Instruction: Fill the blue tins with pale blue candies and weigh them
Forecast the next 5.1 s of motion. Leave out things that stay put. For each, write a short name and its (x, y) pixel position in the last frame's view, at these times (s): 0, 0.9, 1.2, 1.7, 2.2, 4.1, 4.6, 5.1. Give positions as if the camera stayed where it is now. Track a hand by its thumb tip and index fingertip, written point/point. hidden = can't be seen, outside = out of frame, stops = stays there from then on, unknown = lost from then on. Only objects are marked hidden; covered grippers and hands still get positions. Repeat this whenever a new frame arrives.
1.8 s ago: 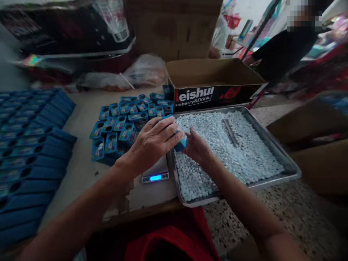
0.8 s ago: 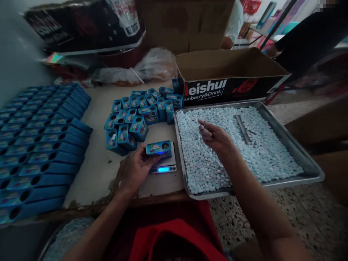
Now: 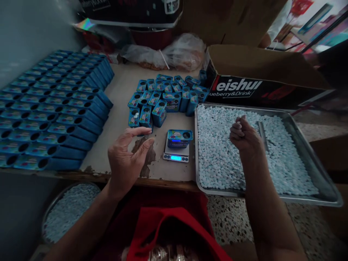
blue candy tin: (179, 138) (179, 138) (179, 138) (179, 138) (179, 138) (96, 81) hidden hidden
handful of pale blue candies: (238, 125) (230, 125) hidden hidden hidden hidden (213, 137) hidden
left hand: (152, 139)/(149, 131) (175, 142)/(167, 127) (167, 140)/(159, 125) (160, 143)/(155, 127) (158, 147)/(155, 131) (101, 80)/(102, 75) (116, 142)/(122, 127) (160, 143)/(162, 130)
right hand: (238, 115)/(240, 120) (231, 119)/(230, 119) (190, 127)/(190, 130) (186, 129)/(185, 125) (187, 125)/(187, 127) (194, 125)/(197, 126) (213, 136)/(214, 133) (189, 131)/(191, 129)

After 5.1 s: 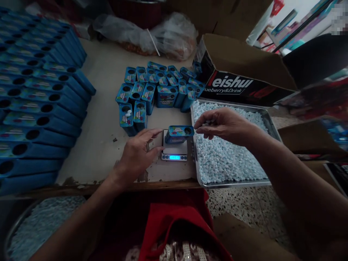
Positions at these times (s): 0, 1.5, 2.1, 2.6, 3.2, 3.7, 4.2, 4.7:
blue candy tin: (180, 133) (218, 114) (182, 138) stops
left hand: (162, 146)/(163, 131) (218, 112)/(222, 107) (180, 148)/(172, 127) (149, 152)/(144, 137) (160, 149)/(156, 134) (158, 147)/(154, 132) (157, 149)/(154, 135) (155, 150)/(152, 136)
right hand: (197, 133)/(199, 132) (222, 119)/(221, 117) (218, 121)/(214, 121) (227, 130)/(227, 128) (208, 126)/(203, 122) (196, 133)/(192, 127) (196, 137)/(194, 138) (196, 135)/(187, 132)

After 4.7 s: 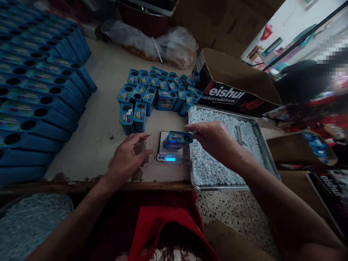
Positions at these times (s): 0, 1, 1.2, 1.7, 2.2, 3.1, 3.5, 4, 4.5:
blue candy tin: (178, 140) (178, 140) (185, 138) (58, 7) (79, 59) hidden hidden hidden hidden
blue candy tin: (186, 103) (186, 103) (186, 103) (186, 105) (183, 115) (179, 139) (179, 139) (179, 139) (212, 122)
left hand: (152, 149)/(151, 135) (166, 144)/(165, 129) (184, 146)/(190, 134) (66, 4)/outside (94, 62)/(89, 60) unknown
right hand: (192, 136)/(185, 133) (195, 127)/(186, 124) (203, 108)/(195, 107) (194, 99)/(188, 96) (190, 116)/(192, 117) (210, 155)/(208, 147) (215, 152)/(215, 151) (209, 146)/(207, 145) (214, 126)/(209, 126)

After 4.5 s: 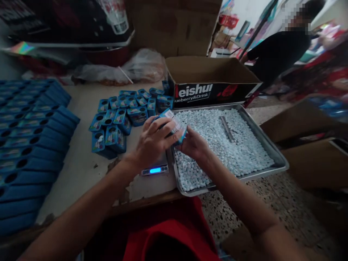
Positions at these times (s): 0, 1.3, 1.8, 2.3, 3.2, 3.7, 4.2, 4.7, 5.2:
blue candy tin: (173, 126) (154, 151) (172, 126) (150, 153) (146, 152) stops
left hand: (171, 137)/(180, 134) (152, 154)/(151, 146) (169, 132)/(177, 130) (154, 157)/(148, 150) (106, 173)/(100, 158) (119, 168)/(117, 155) (123, 167)/(122, 154) (123, 169)/(123, 155) (134, 167)/(130, 152)
right hand: (187, 127)/(180, 130) (182, 122)/(174, 133) (183, 125)/(180, 126) (183, 128)/(183, 125) (155, 142)/(154, 140) (152, 140)/(153, 142) (154, 150)/(154, 150) (175, 128)/(180, 129) (161, 138)/(161, 139)

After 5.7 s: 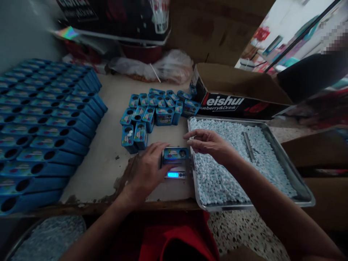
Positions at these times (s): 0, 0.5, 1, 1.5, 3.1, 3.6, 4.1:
blue candy tin: (175, 156) (77, 102) (88, 72) (94, 81) (106, 82) hidden hidden
blue candy tin: (140, 136) (140, 136) (163, 141) (180, 152) stops
left hand: (173, 161)/(172, 144) (92, 106)/(78, 83) (93, 67)/(94, 59) (95, 78)/(100, 73) (103, 84)/(104, 74) unknown
right hand: (188, 141)/(184, 138) (149, 133)/(143, 129) (168, 141)/(171, 142) (187, 154)/(184, 156) (187, 149)/(190, 148) (218, 140)/(218, 138) (211, 164)/(210, 162)

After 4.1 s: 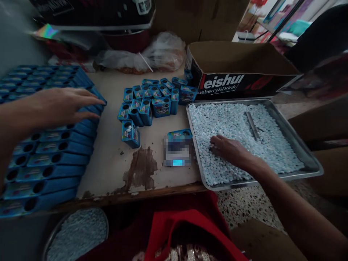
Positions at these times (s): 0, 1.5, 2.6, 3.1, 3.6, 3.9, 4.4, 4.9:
blue candy tin: (179, 138) (208, 117) (178, 140) (178, 140) (178, 140) (178, 140) (178, 140) (182, 138)
left hand: (103, 103)/(98, 95) (206, 121)/(203, 110) (150, 153)/(143, 141) (147, 156)/(143, 146) (150, 157)/(148, 147) (155, 155)/(151, 146) (164, 149)/(160, 138) (183, 143)/(184, 125)

